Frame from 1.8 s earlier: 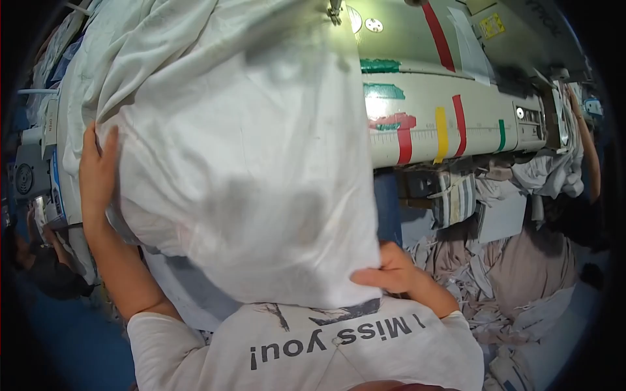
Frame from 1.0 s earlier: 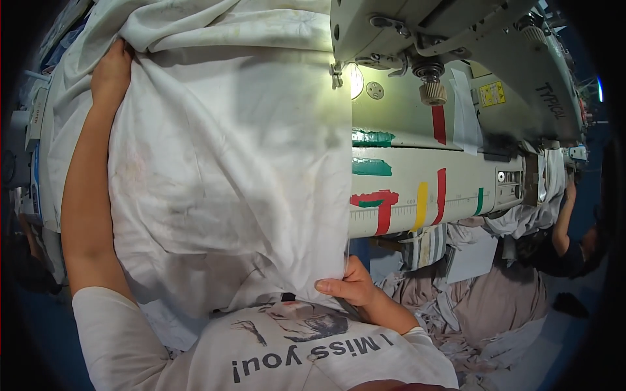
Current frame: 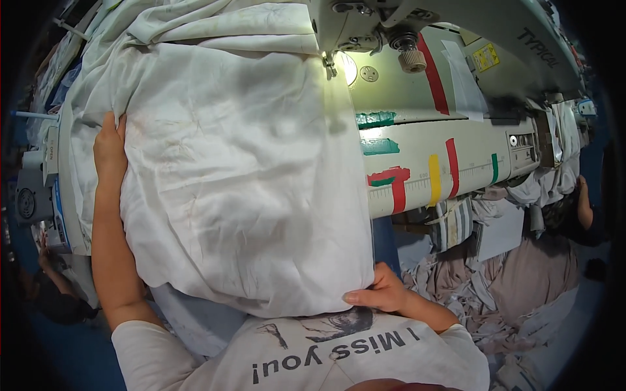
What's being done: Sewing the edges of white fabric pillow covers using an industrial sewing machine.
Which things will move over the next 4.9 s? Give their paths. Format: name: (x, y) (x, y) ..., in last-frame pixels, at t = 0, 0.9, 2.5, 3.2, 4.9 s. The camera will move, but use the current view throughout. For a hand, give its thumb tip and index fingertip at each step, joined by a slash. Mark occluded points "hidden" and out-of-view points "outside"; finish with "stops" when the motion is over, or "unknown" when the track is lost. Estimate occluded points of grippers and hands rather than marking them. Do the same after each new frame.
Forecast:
white and beige fabric cover: (230, 156) (214, 196) (221, 224) (207, 193) (173, 207)
left hand: (123, 118)/(116, 125) (213, 287)/(187, 270) (303, 353)/(311, 346) (346, 213)/(355, 191) (57, 179)/(66, 167)
right hand: (347, 299)/(339, 295) (299, 319)/(291, 312) (344, 284)/(338, 281) (345, 279)/(349, 285) (301, 275)/(300, 265)

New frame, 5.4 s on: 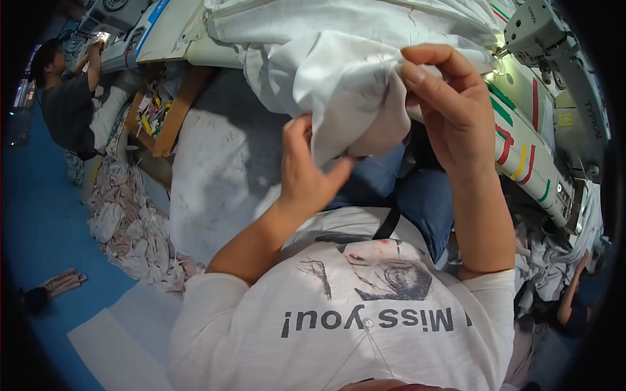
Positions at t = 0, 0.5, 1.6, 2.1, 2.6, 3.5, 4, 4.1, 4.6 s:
white and beige fabric cover: (347, 68) (362, 102) (392, 89) (368, 71) (358, 65) (360, 44) (401, 21) (432, 38) (382, 76)
left hand: (340, 150)/(317, 118) (144, 48)/(160, 1) (236, 172)/(276, 159) (264, 106)/(261, 112) (270, 89)/(263, 90) (253, 97)/(248, 97) (280, 154)/(286, 154) (336, 199)/(350, 202) (221, 31)/(230, 22)
right hand: (416, 70)/(409, 54) (466, 193)/(487, 150) (319, 203)/(324, 193) (244, 169)/(246, 165) (251, 200)/(252, 186) (418, 118)/(421, 106) (343, 145)/(358, 135) (397, 187)/(415, 171) (421, 239)/(415, 233)

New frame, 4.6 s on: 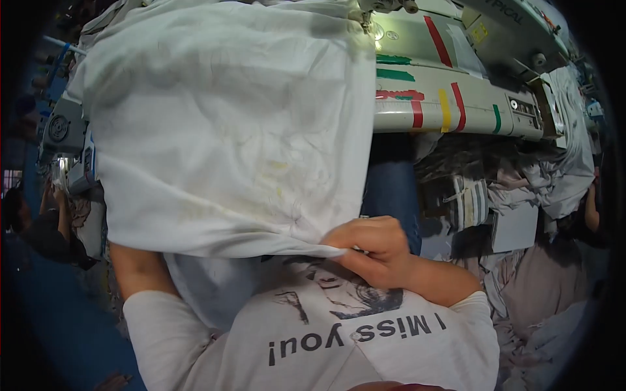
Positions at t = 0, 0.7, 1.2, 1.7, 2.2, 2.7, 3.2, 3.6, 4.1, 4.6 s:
white and beige fabric cover: (240, 127) (260, 129) (296, 109) (295, 70) (292, 49) (259, 60) (240, 128) (231, 134) (238, 124) (247, 154)
left hand: (123, 158)/(124, 146) (315, 21)/(311, 3) (324, 6)/(326, 1) outside outside outside (201, 188)/(165, 182) (61, 150)/(65, 149) (308, 206)/(302, 185) (299, 228)/(302, 228)
right hand: (334, 263)/(322, 261) (368, 257)/(356, 253) (379, 248)/(373, 243) (376, 205)/(367, 200) (359, 116)/(350, 111) (352, 105)/(344, 92) (296, 184)/(303, 169) (342, 214)/(337, 216) (304, 275)/(301, 253) (325, 177)/(339, 175)

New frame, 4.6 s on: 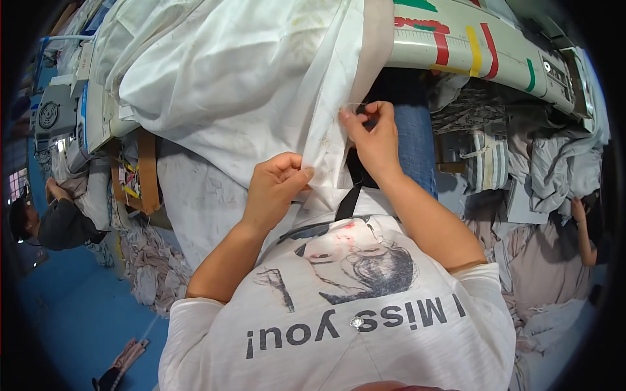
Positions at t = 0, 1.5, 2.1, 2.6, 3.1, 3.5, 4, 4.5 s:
white and beige fabric cover: (254, 83) (272, 70) (260, 74) (261, 56) (311, 42) (312, 11) outside (285, 7)
left hand: (308, 170)/(311, 170) (371, 254)/(366, 247) (372, 247)/(380, 235) (284, 236)/(300, 216) outside outside outside outside
right hand: (343, 116)/(360, 115) (398, 277)/(399, 275) (416, 205)/(411, 191) (367, 183)/(360, 176) (398, 186)/(392, 181) (398, 137)/(391, 126) (391, 16)/(380, 15) (414, 97)/(417, 75)

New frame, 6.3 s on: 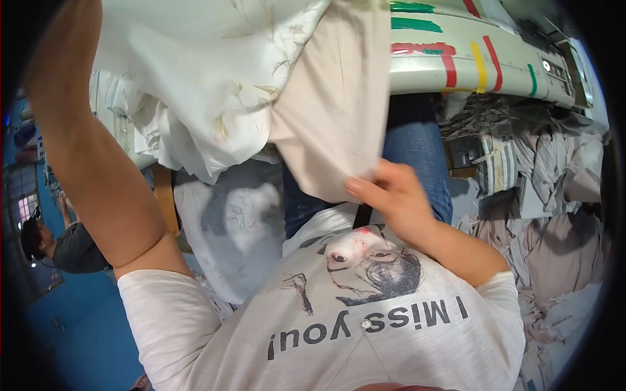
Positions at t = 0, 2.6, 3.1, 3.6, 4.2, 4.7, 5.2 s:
white and beige fabric cover: (249, 83) (275, 71) (321, 62) (309, 28) (306, 1) outside outside
right hand: (351, 186)/(348, 191) (397, 178)/(385, 175) (434, 192)/(421, 185) (435, 136)/(420, 128) (420, 55)/(403, 44) (422, 53)/(402, 34) (410, 26)/(392, 12)

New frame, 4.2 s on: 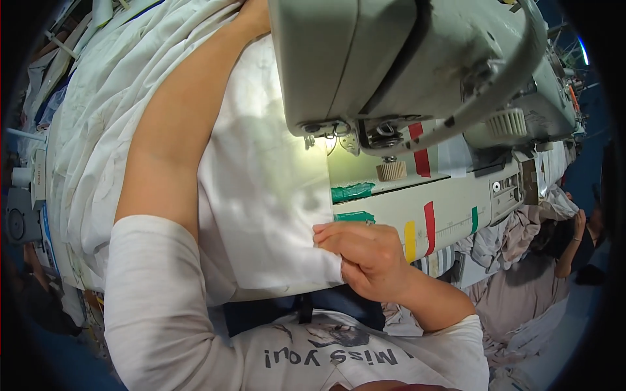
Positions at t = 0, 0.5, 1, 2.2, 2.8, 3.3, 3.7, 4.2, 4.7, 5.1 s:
white and beige fabric cover: (230, 152) (186, 145) (165, 122) (164, 131) (172, 123) (167, 124) (161, 131) (165, 192) (190, 199) (195, 220)
left hand: (290, 47)/(298, 27) (226, 188)/(237, 147) (240, 118)/(249, 96) (276, 189)/(301, 156) (277, 155)/(287, 145) (271, 162)/(295, 149) (272, 164)/(292, 147) (233, 349)/(242, 336) (169, 146)/(167, 141) (170, 188)/(167, 165)
right hand: (344, 252)/(326, 247) (349, 235)/(329, 224) (343, 194)/(324, 183) (331, 192)/(324, 174) (335, 188)/(328, 167) (330, 187)/(329, 162) (329, 186)/(328, 161) (301, 296)/(300, 279) (272, 316)/(266, 288) (303, 314)/(289, 272)

